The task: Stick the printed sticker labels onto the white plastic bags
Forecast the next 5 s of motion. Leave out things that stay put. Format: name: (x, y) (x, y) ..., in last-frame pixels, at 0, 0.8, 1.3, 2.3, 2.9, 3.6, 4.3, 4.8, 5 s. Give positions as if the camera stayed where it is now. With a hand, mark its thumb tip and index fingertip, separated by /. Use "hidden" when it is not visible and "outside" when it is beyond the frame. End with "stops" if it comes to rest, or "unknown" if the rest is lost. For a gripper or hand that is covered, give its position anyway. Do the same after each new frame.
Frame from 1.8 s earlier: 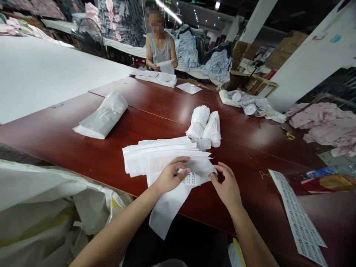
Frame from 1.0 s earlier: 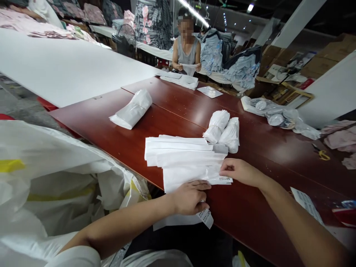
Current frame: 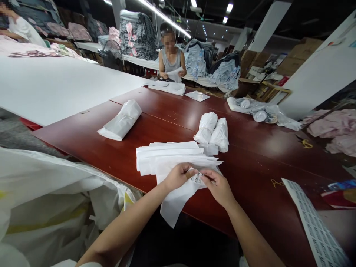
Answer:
nearly empty white label backing sheet: (179, 199) (182, 200) (179, 202) (179, 204) (178, 207) (180, 204) (176, 225) (179, 206) (176, 205)
left hand: (198, 170)/(193, 176) (198, 173)/(193, 179) (197, 172)/(193, 179) (201, 171)/(196, 178) (200, 171)/(189, 180) (198, 171)/(192, 180) (207, 201)/(204, 198) (204, 183)/(197, 190) (198, 169)/(192, 180)
right hand: (201, 176)/(199, 172) (220, 168)/(217, 167) (215, 171)/(213, 169) (198, 174)/(198, 167) (201, 181)/(199, 177) (217, 173)/(220, 174) (199, 173)/(197, 169) (194, 162)/(193, 162) (199, 179)/(197, 173)

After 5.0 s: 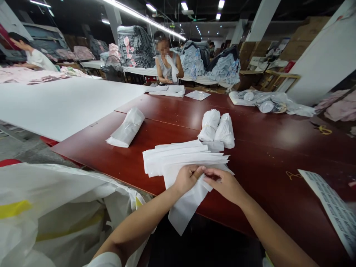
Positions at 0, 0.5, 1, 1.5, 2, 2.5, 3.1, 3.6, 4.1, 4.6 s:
nearly empty white label backing sheet: (186, 205) (192, 209) (200, 205) (195, 205) (194, 206) (190, 210) (190, 207) (203, 226) (212, 223) (216, 211)
stack of flat white plastic bags: (181, 159) (181, 159) (181, 159) (181, 159) (181, 159) (181, 159) (181, 159) (184, 167) (185, 167) (182, 164)
left hand: (204, 168)/(200, 179) (207, 172)/(204, 180) (209, 176)/(202, 182) (209, 175)/(205, 179) (205, 170)/(203, 178) (206, 174)/(204, 181) (207, 176)/(206, 182) (218, 207)/(215, 204) (219, 210)/(216, 204) (215, 204)/(213, 203)
right hand: (206, 178)/(204, 172) (204, 180)/(209, 180) (209, 178)/(210, 177) (210, 178)/(213, 178) (227, 178)/(226, 178) (227, 175)/(228, 176) (227, 174)/(220, 170) (220, 169)/(220, 173) (218, 175)/(215, 177) (199, 170)/(196, 170)

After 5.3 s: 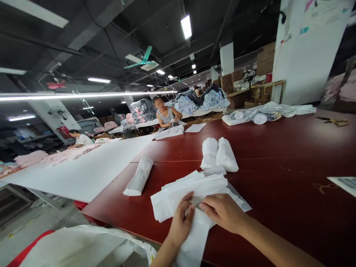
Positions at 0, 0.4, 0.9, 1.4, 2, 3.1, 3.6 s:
nearly empty white label backing sheet: (195, 239) (176, 214) (184, 244) hidden hidden hidden hidden
stack of flat white plastic bags: (188, 193) (194, 198) (212, 201) (205, 200) (199, 200) stops
full printed sticker label sheet: (345, 185) (345, 185) (345, 185) (345, 185) (345, 185) (345, 231) outside
left hand: (193, 202)/(195, 207) (171, 194)/(172, 198) (170, 204)/(172, 209) (123, 248)/(117, 243) (228, 217)/(229, 205) (230, 208)/(235, 207) (229, 208)/(235, 208)
right hand: (200, 198)/(203, 204) (216, 193)/(209, 185) (221, 197)/(216, 180) (220, 197)/(215, 180) (289, 225)/(271, 204) outside outside

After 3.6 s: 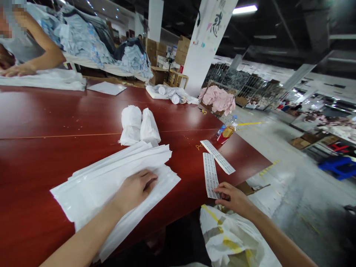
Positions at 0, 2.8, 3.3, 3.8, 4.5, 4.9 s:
full printed sticker label sheet: (211, 176) (206, 168) (206, 168) (206, 168) (209, 171) (205, 168)
right hand: (217, 200)/(213, 192) (228, 135)/(227, 140) (220, 124)/(220, 126) (235, 139)/(236, 144) (220, 195)/(214, 193) (218, 182)/(218, 185)

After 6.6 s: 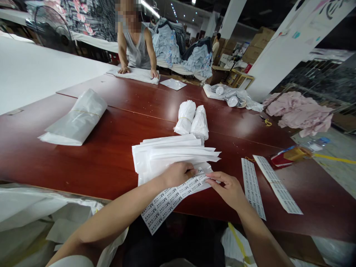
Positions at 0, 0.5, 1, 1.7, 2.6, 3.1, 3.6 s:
stack of flat white plastic bags: (171, 157) (171, 157) (170, 157) (175, 166) (175, 158) stops
full printed sticker label sheet: (174, 197) (170, 189) (170, 192) (192, 215) (175, 189) (177, 190) (179, 196)
left hand: (198, 171)/(189, 179) (193, 153)/(191, 165) (197, 157)/(193, 167) (201, 205)/(196, 200) (198, 165)/(195, 172) (197, 168)/(194, 173) (199, 176)/(197, 180)
right hand: (206, 181)/(204, 176) (222, 170)/(223, 170) (210, 174)/(210, 170) (198, 169)/(195, 168) (203, 174)/(198, 167) (206, 178)/(201, 175) (230, 168)/(228, 168)

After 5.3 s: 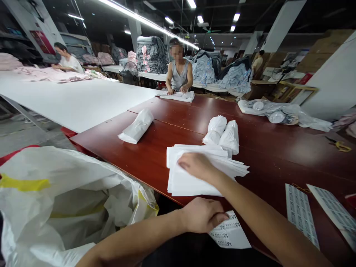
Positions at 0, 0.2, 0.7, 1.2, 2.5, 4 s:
stack of flat white plastic bags: hidden (201, 168) (213, 176) (214, 171) (201, 167) (203, 163)
full printed sticker label sheet: (229, 232) (188, 196) (190, 205) (202, 203) (201, 209) (190, 201)
left hand: (224, 218)/(222, 215) (192, 183)/(190, 188) (199, 186)/(193, 193) (230, 181)/(221, 186) (224, 194)/(218, 197) (215, 179)/(212, 182)

